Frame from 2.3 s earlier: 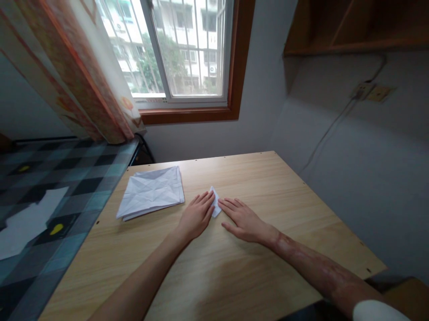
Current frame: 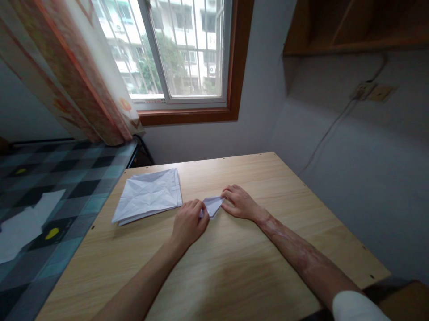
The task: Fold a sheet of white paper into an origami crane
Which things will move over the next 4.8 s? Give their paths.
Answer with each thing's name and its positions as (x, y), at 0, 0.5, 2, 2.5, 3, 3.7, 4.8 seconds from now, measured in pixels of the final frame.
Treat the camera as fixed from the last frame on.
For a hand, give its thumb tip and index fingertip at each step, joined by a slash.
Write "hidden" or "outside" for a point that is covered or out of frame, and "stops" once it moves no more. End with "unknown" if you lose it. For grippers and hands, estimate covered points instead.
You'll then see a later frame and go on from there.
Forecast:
small folded white origami paper: (212, 205) (216, 204) (217, 207) (216, 207) (215, 207) (216, 203) (220, 211)
left hand: (206, 210)/(206, 214) (208, 212)/(212, 204) (216, 217)/(215, 206) (218, 218)/(212, 210) (217, 223)/(212, 207) (211, 211)/(213, 212) (212, 212)/(213, 214)
right hand: (223, 205)/(221, 201) (223, 203)/(222, 198) (223, 208)/(215, 201) (220, 211)/(217, 212) (220, 216)/(211, 201) (222, 208)/(217, 191) (219, 203)/(227, 201)

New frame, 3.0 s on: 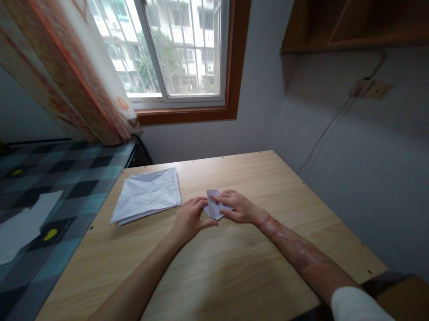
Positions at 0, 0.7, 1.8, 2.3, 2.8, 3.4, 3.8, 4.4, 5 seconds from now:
left hand: (217, 222)/(212, 206) (211, 210)/(212, 210) (211, 211)/(212, 213) (211, 209)/(214, 211) (202, 205)/(201, 204) (217, 218)/(218, 206) (206, 206)/(208, 209) (209, 207)/(210, 204) (209, 208)/(208, 210)
right hand: (219, 214)/(210, 200) (221, 207)/(216, 190) (218, 202)/(226, 200) (217, 206)/(219, 205) (221, 208)/(213, 210) (225, 202)/(217, 204) (221, 215)/(214, 206) (223, 198)/(225, 204) (225, 194)/(227, 192)

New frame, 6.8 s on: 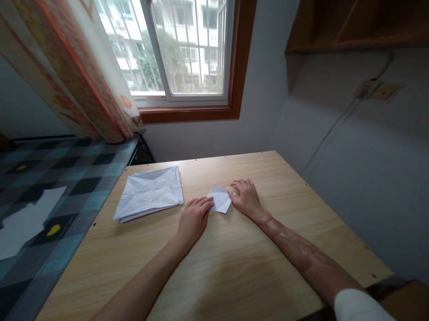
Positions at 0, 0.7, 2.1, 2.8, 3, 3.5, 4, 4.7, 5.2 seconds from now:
left hand: (210, 209)/(217, 205) (209, 208)/(216, 205) (208, 208)/(216, 206) (211, 209)/(215, 207) (213, 209)/(215, 206) (218, 213)/(216, 203) (213, 204)/(213, 205) (212, 206)/(211, 209) (208, 205)/(209, 202)
right hand: (230, 191)/(230, 189) (229, 193)/(228, 194) (228, 194)/(224, 193) (229, 192)/(230, 197) (232, 189)/(230, 194) (226, 199)/(220, 198) (222, 214)/(214, 198) (223, 205)/(219, 186) (222, 208)/(214, 188)

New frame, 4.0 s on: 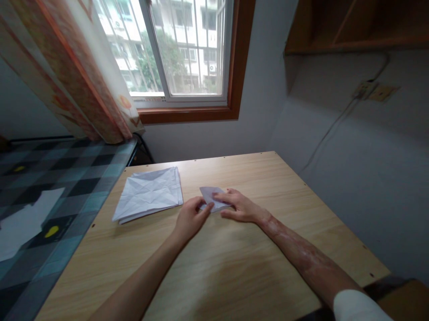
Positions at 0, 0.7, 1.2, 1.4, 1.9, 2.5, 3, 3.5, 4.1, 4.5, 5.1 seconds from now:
small folded white origami paper: (214, 200) (214, 198) (212, 202) (209, 204) (209, 205) (215, 205) stops
left hand: (212, 204)/(212, 205) (211, 207)/(210, 210) (208, 206)/(208, 202) (207, 201)/(206, 206) (202, 197)/(201, 209) (206, 207)/(210, 206) (214, 210)/(213, 212) (212, 209)/(214, 209) (213, 208)/(216, 209) (210, 208)/(215, 208) (211, 209)/(212, 207)
right hand: (221, 214)/(213, 199) (222, 206)/(218, 187) (221, 209)/(214, 189) (221, 210)/(210, 202) (219, 217)/(214, 209) (221, 210)/(220, 209) (220, 209)/(223, 208) (220, 207)/(215, 197) (218, 213)/(215, 208) (219, 208)/(219, 207) (219, 208)/(217, 203)

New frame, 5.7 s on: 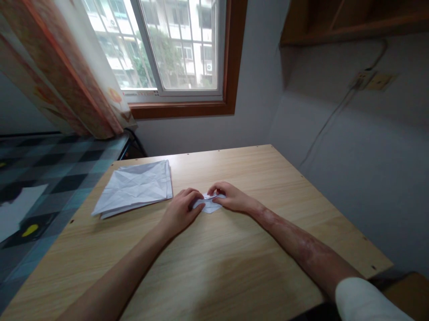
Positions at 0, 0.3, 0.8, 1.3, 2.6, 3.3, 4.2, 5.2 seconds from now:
small folded white origami paper: (210, 202) (210, 204) (206, 197) (204, 193) (211, 198) (209, 202) (209, 203) (208, 189)
left hand: (203, 204)/(204, 202) (204, 205)/(204, 201) (203, 201)/(200, 194) (197, 196)/(197, 196) (202, 207)/(210, 208) (205, 206)/(208, 203) (203, 204)/(206, 204) (193, 193)/(188, 187)
right hand: (215, 200)/(209, 198) (212, 198)/(212, 197) (213, 195)/(214, 197) (213, 191)/(209, 190) (214, 201)/(206, 190) (212, 206)/(210, 204) (212, 204)/(213, 204) (210, 191)/(217, 189)

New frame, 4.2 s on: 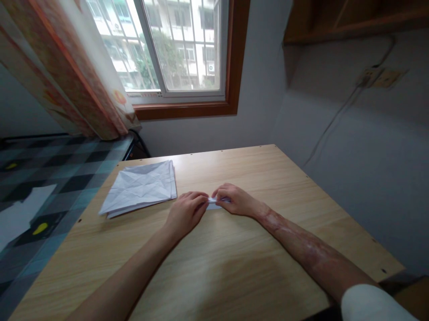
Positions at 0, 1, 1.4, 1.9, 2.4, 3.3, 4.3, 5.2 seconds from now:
small folded white origami paper: (213, 203) (212, 189) (211, 197) (211, 198) (212, 202) (209, 200) (212, 202) (209, 194)
left hand: (207, 204)/(210, 204) (198, 193)/(192, 187) (209, 199)/(206, 198) (209, 198)/(206, 196) (210, 200)/(207, 199) (204, 195)/(204, 192) (209, 196)/(201, 199) (207, 197)/(208, 195)
right hand: (216, 204)/(217, 204) (214, 191)/(220, 189) (212, 197)/(215, 194) (210, 198)/(215, 195) (208, 201)/(215, 198) (212, 197)/(211, 188) (211, 193)/(214, 187) (211, 194)/(211, 194)

